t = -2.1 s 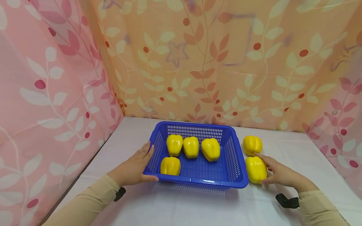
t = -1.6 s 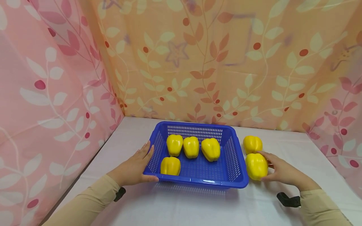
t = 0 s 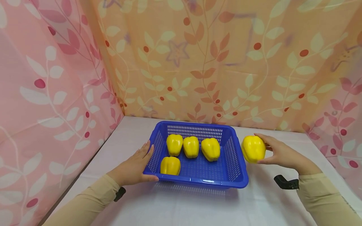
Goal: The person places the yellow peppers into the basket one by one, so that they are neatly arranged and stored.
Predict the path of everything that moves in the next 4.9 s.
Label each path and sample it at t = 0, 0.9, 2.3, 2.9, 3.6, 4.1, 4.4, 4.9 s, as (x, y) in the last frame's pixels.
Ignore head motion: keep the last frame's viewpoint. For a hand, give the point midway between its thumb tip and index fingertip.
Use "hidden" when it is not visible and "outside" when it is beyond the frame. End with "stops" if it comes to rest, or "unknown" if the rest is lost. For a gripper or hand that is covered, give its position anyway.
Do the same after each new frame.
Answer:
yellow bell pepper: (253, 149) (238, 141) (203, 149) (194, 156) (192, 162) (192, 166) stops
right hand: (256, 149) (240, 139) (204, 148) (194, 154) (191, 160) (191, 164) stops

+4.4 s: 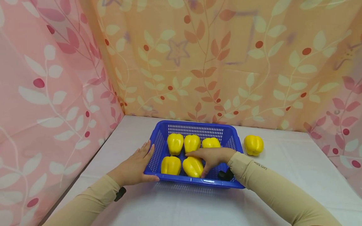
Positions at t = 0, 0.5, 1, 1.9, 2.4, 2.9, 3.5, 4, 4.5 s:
right hand: (192, 166) (193, 166) (192, 164) (196, 158) (202, 150) (213, 145) (227, 142) (238, 138) (247, 138)

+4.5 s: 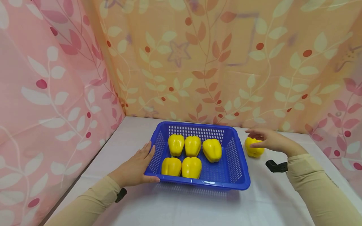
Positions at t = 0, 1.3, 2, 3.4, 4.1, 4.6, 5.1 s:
right hand: (248, 140) (252, 141) (253, 143) (254, 147) (252, 148) (253, 146) (255, 141)

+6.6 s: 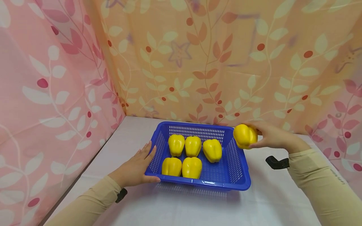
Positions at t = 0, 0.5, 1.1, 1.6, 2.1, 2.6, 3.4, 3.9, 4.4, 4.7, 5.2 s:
yellow bell pepper: (245, 136) (237, 140) (229, 147) (223, 151) (218, 156) (213, 162) (212, 170) stops
right hand: (244, 136) (236, 140) (228, 147) (223, 151) (217, 156) (211, 162) (209, 172) (211, 172) (213, 171) (214, 171) unknown

